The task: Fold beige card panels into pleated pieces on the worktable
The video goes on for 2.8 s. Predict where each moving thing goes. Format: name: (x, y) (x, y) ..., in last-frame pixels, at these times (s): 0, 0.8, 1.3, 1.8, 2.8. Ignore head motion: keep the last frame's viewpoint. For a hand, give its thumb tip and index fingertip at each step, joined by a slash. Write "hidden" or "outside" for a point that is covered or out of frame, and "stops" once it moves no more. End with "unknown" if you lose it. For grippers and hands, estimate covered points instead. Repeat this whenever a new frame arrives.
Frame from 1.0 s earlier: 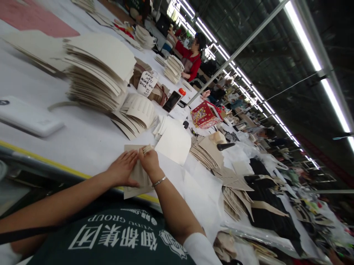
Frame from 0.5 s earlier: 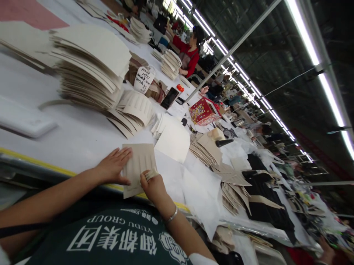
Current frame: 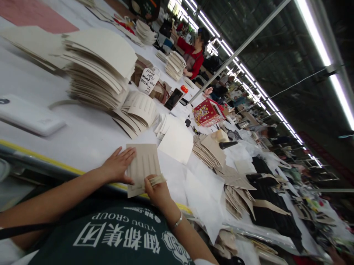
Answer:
flat cream creasing stick: (157, 180) (154, 187) (147, 167) (141, 153) (179, 168)
left hand: (134, 181)/(135, 154) (134, 181)/(135, 154) (131, 182)/(135, 151) (125, 157)/(134, 148) (141, 176)/(143, 161)
right hand: (145, 177)/(143, 182) (143, 182)/(140, 185) (137, 167)/(136, 169) (132, 151)/(129, 154) (175, 170)/(173, 179)

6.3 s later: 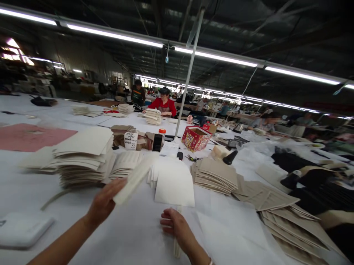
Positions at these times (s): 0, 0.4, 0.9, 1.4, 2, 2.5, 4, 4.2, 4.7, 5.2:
cream ribbed card panel: (134, 179) (147, 247) (138, 239) stops
beige sheet with white back: (175, 182) (175, 182) (177, 183) (167, 216) (163, 224) (163, 224) (152, 226) (160, 232) (151, 251) outside
translucent white backing paper: hidden hidden hidden hidden hidden hidden (246, 246) (253, 261) stops
left hand: (119, 196)/(128, 185) (124, 247)/(131, 252) (161, 196)/(159, 192) (151, 222)/(149, 227) (142, 257)/(144, 252) (142, 258)/(144, 253) (130, 210)/(132, 203) (145, 225)/(145, 207) (147, 239)/(158, 237) outside/(133, 248)
right hand: (172, 208)/(164, 214) (173, 239)/(172, 231) (184, 227)/(180, 225) (152, 244)/(151, 234) (144, 262)/outside (143, 261)/outside (282, 243)/(275, 239) (244, 234)/(245, 219) (175, 255)/(172, 258) outside

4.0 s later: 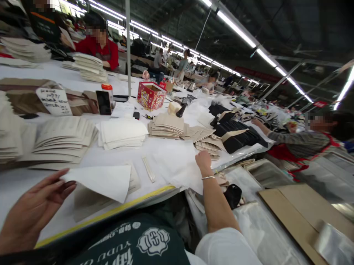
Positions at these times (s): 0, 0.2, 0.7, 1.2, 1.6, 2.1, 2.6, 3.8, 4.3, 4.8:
beige sheet with white back: (102, 181) (109, 181) (96, 199) (92, 235) (105, 197) (116, 188) (118, 182) (111, 173) stops
left hand: (65, 178)/(67, 172) (86, 182)/(85, 168) (56, 188)/(74, 180) (79, 227)/(81, 204) (92, 206)/(89, 203) (102, 195)/(100, 191) (65, 188)/(68, 186) (96, 183)/(90, 183) unknown
right hand: (200, 156)/(198, 155) (181, 158)/(182, 151) (122, 189)/(119, 192) (125, 222)/(120, 218) (131, 186)/(130, 190) (135, 189)/(134, 192) (145, 170)/(145, 170) (137, 176)/(141, 179) (140, 176)/(141, 179) (141, 177)/(142, 180)

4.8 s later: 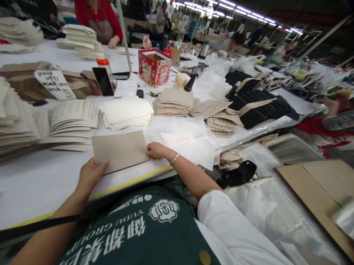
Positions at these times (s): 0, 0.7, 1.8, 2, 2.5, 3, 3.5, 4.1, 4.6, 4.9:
right hand: (148, 155)/(149, 157) (149, 155)/(149, 157) (148, 158)/(148, 156) (148, 157)/(149, 156) (149, 159)/(149, 156) (147, 162)/(147, 157) stops

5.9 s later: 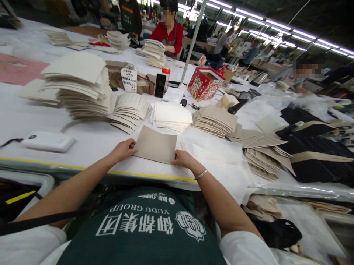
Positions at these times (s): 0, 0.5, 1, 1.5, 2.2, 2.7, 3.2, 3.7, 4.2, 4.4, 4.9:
left hand: (138, 151)/(136, 148) (135, 151)/(134, 148) (134, 152)/(134, 149) (158, 165)/(162, 161) (166, 163)/(172, 162) (175, 158)/(173, 158) (174, 158)/(172, 157) (174, 158)/(170, 159) (175, 159)/(175, 157) (175, 159)/(174, 158) (173, 158)/(172, 158)
right hand: (173, 163)/(174, 159) (173, 163)/(174, 159) (173, 163)/(174, 159) (173, 162)/(174, 157) (176, 152)/(178, 156) (179, 148)/(177, 149) (177, 149)/(178, 151) (177, 150)/(175, 148) (176, 151)/(173, 147) (178, 148)/(175, 145) (179, 145)/(177, 144)

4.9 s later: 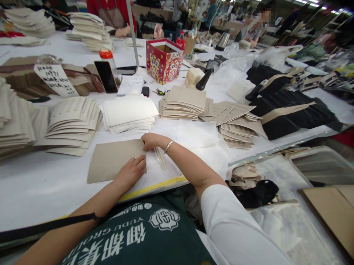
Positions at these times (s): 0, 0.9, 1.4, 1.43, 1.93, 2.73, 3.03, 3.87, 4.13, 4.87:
beige sheet with white back: (116, 160) (115, 160) (117, 159) (117, 160) (115, 164) (115, 163) (116, 162) (116, 166) stops
left hand: (145, 168)/(144, 167) (143, 169)/(143, 165) (134, 164)/(136, 159) (128, 165)/(132, 159) (112, 190)/(116, 180) (119, 176)/(121, 173) (115, 178)/(109, 175) (121, 173)/(117, 167) (119, 170)/(113, 166) (108, 161)/(106, 160)
right hand: (147, 150)/(146, 148) (149, 143)/(148, 145) (142, 140)/(141, 137) (141, 144)/(140, 141) (131, 185)/(126, 180) (127, 176)/(122, 172) (129, 175)/(129, 172) (127, 166)/(128, 161) (131, 163)/(132, 162) (128, 155)/(131, 154)

